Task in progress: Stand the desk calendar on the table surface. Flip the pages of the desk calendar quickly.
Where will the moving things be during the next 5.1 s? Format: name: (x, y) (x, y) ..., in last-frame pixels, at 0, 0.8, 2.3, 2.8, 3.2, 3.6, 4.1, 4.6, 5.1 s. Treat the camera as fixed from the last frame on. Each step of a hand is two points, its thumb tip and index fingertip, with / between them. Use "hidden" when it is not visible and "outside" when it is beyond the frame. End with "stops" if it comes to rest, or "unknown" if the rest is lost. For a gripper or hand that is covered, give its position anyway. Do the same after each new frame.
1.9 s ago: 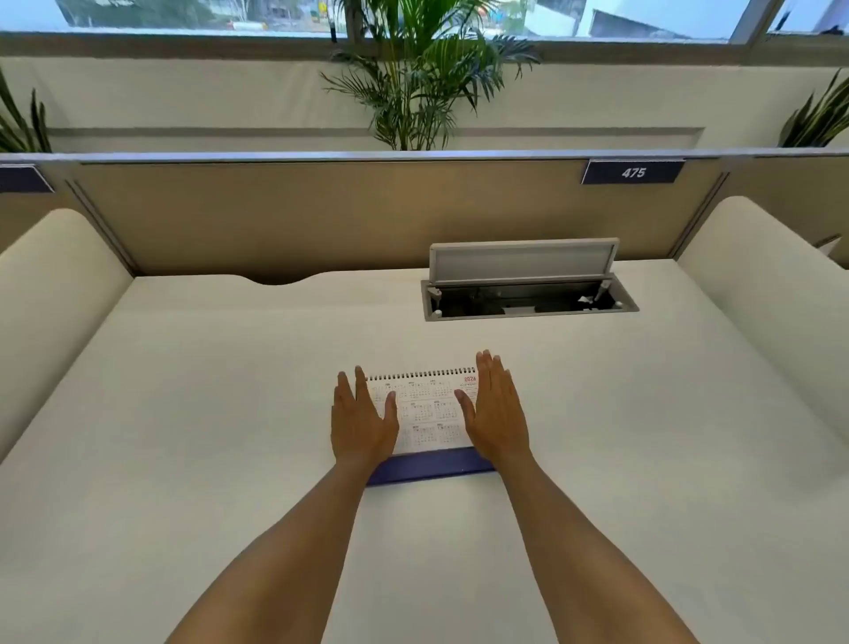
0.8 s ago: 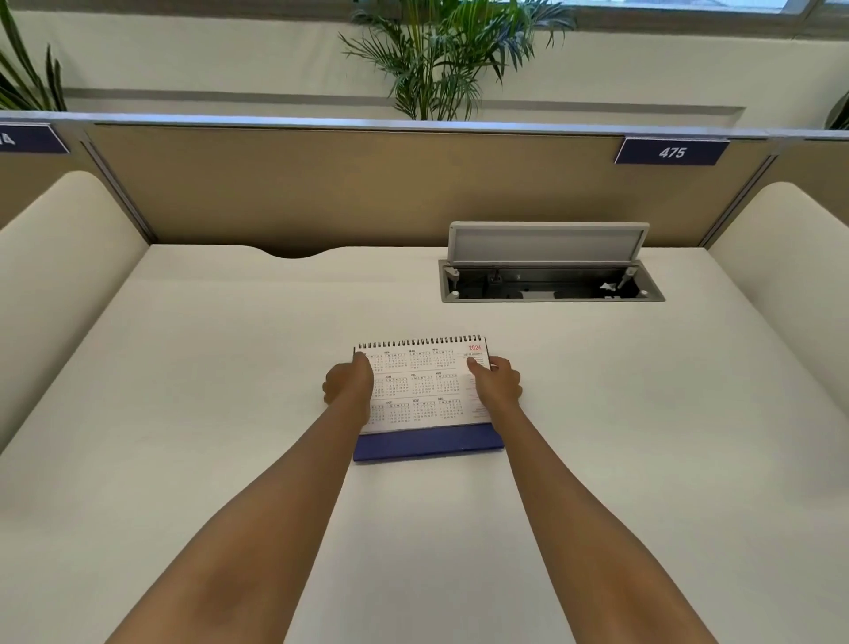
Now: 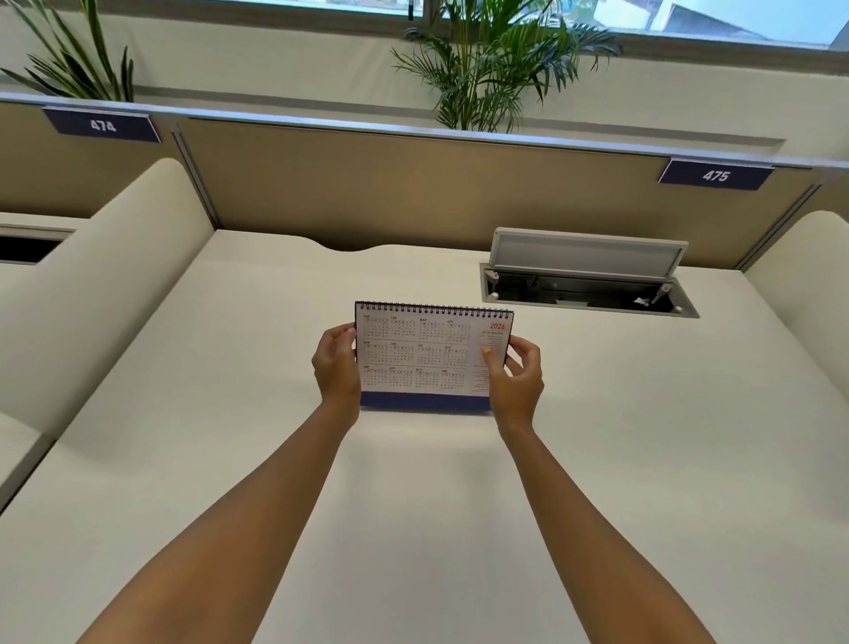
left hand: (347, 337)/(359, 334) (352, 317)/(355, 328) (361, 301)/(372, 315) (353, 302)/(375, 311) (361, 311)/(345, 310) (360, 304)/(369, 318) (365, 305)/(370, 321) (367, 304)/(367, 323) (345, 282)/(373, 299)
right hand: (488, 348)/(507, 341) (440, 395)/(467, 363) (405, 377)/(418, 355) (419, 235)/(432, 214) (405, 285)/(409, 277) (403, 393)/(385, 387) (408, 401)/(404, 407) (404, 394)/(418, 381) (420, 229)/(431, 212)

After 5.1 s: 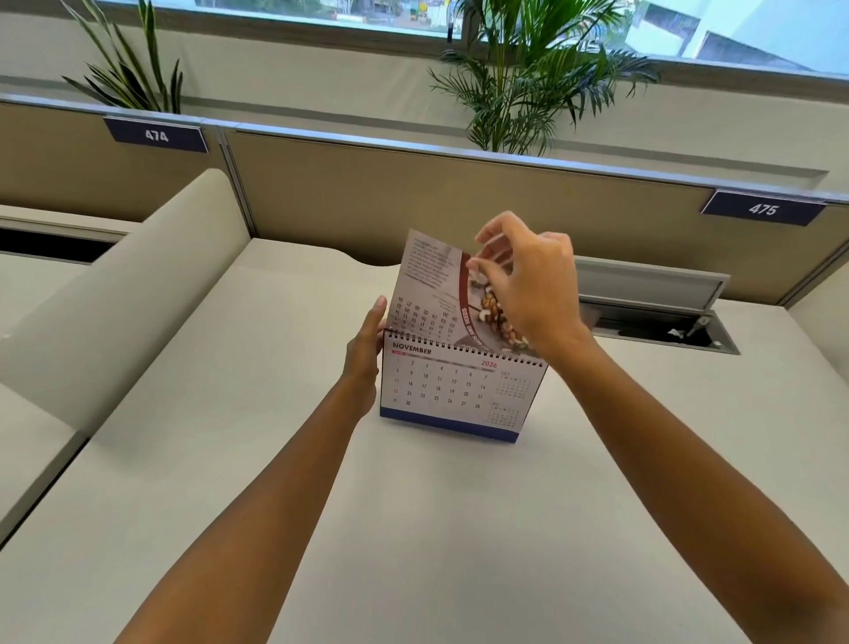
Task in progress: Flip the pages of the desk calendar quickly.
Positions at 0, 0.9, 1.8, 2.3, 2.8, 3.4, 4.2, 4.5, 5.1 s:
left hand: (386, 302)/(410, 319) (403, 322)/(396, 328) (407, 321)/(395, 318) (397, 319)/(408, 334) (371, 307)/(397, 324) (410, 317)/(421, 320) (402, 322)/(415, 313) stops
right hand: (468, 255)/(481, 238) (425, 422)/(417, 399) (443, 421)/(437, 425) (439, 418)/(444, 409) (450, 292)/(458, 273) (455, 249)/(469, 228) (435, 428)/(428, 410) (441, 420)/(422, 415) (455, 414)/(452, 426)

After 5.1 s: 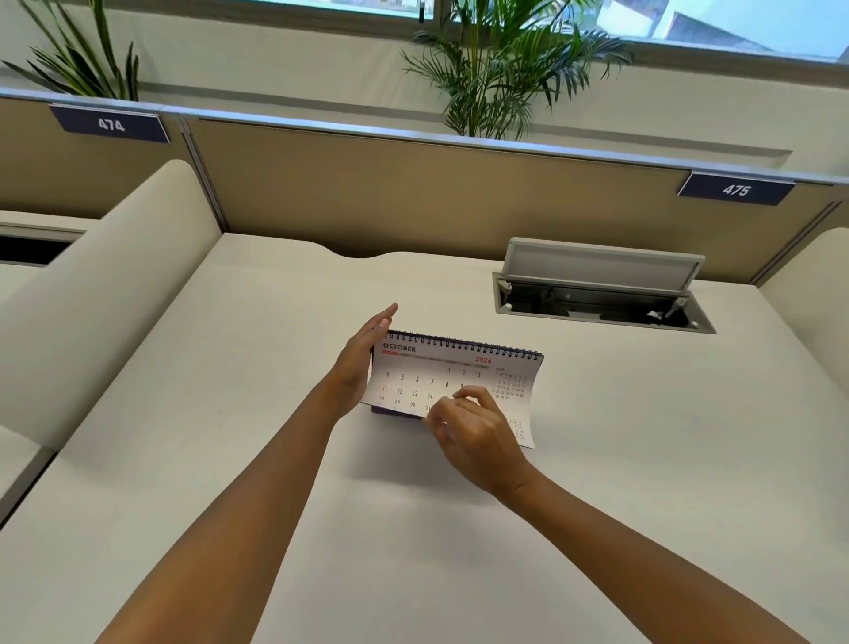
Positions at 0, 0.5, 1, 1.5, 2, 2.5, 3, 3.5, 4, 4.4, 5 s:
left hand: (385, 321)/(398, 305) (388, 316)/(400, 302) (385, 313)/(402, 306) (376, 294)/(410, 303) (387, 312)/(389, 298) (386, 309)/(406, 307) (389, 309)/(401, 311) (395, 308)/(402, 321) (392, 308)/(401, 320) (368, 298)/(402, 315) (390, 310)/(409, 316)
right hand: (444, 407)/(441, 420) (428, 414)/(437, 396) (426, 378)/(442, 351) (447, 236)/(453, 197) (432, 305)/(431, 289) (431, 410)/(414, 393) (441, 409)/(436, 401) (431, 416)/(441, 397) (427, 399)/(436, 386) (439, 314)/(439, 308) (450, 240)/(455, 218)

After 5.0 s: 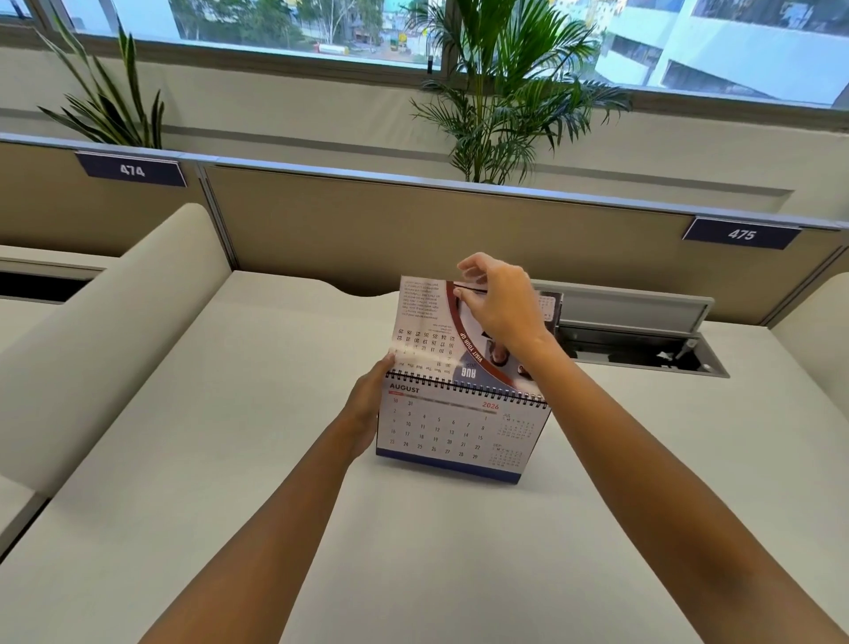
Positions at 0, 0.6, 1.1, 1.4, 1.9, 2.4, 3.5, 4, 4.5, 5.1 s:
left hand: (395, 357)/(414, 363) (389, 350)/(405, 341) (386, 353)/(408, 350) (390, 353)/(397, 349) (399, 359)/(401, 364) (392, 347)/(406, 359) (394, 361)/(387, 358) stops
right hand: (456, 288)/(461, 267) (426, 453)/(416, 437) (423, 458)/(413, 452) (430, 449)/(432, 453) (441, 362)/(449, 353) (451, 271)/(451, 267) (428, 466)/(411, 432) (439, 461)/(417, 435) (445, 456)/(447, 464) (436, 454)/(446, 427)

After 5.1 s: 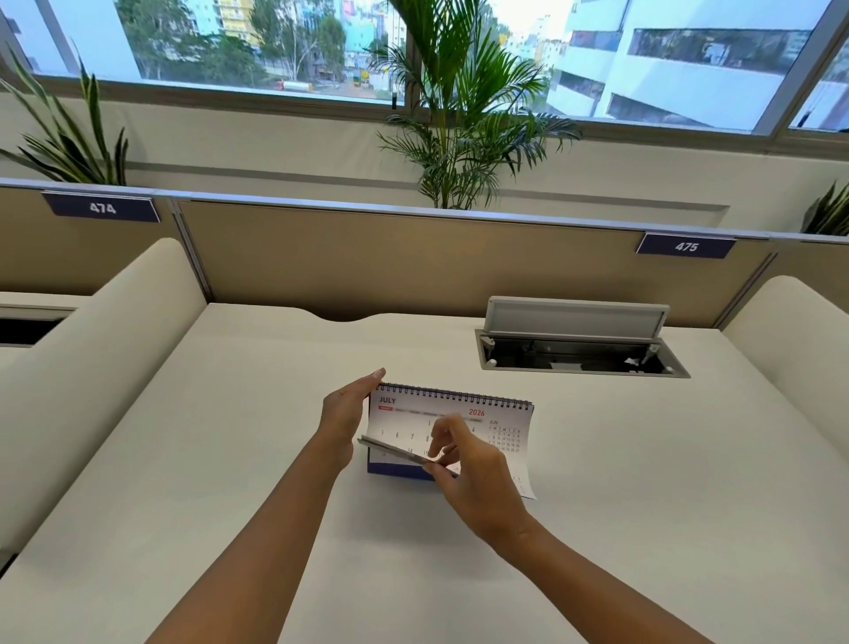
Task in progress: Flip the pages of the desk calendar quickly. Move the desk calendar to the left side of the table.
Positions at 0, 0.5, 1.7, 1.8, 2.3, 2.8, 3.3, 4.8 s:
spiral-bound desk calendar with blue base: (447, 436) (445, 435) (444, 438) (444, 438) (448, 434) (450, 437) (439, 436) (192, 375)
left hand: (378, 367)/(377, 380) (383, 371)/(386, 386) (377, 375)/(373, 368) (376, 373)/(375, 366) (372, 370)/(386, 367) (365, 382)/(371, 401) (334, 387)/(372, 393) (77, 350)/(118, 352)
right hand: (426, 467)/(434, 440) (424, 435)/(436, 391) (427, 335)/(427, 334) (421, 341)/(425, 341) (535, 390)/(540, 379) (513, 434)/(512, 426) (492, 439)/(508, 420) (218, 411)/(258, 364)

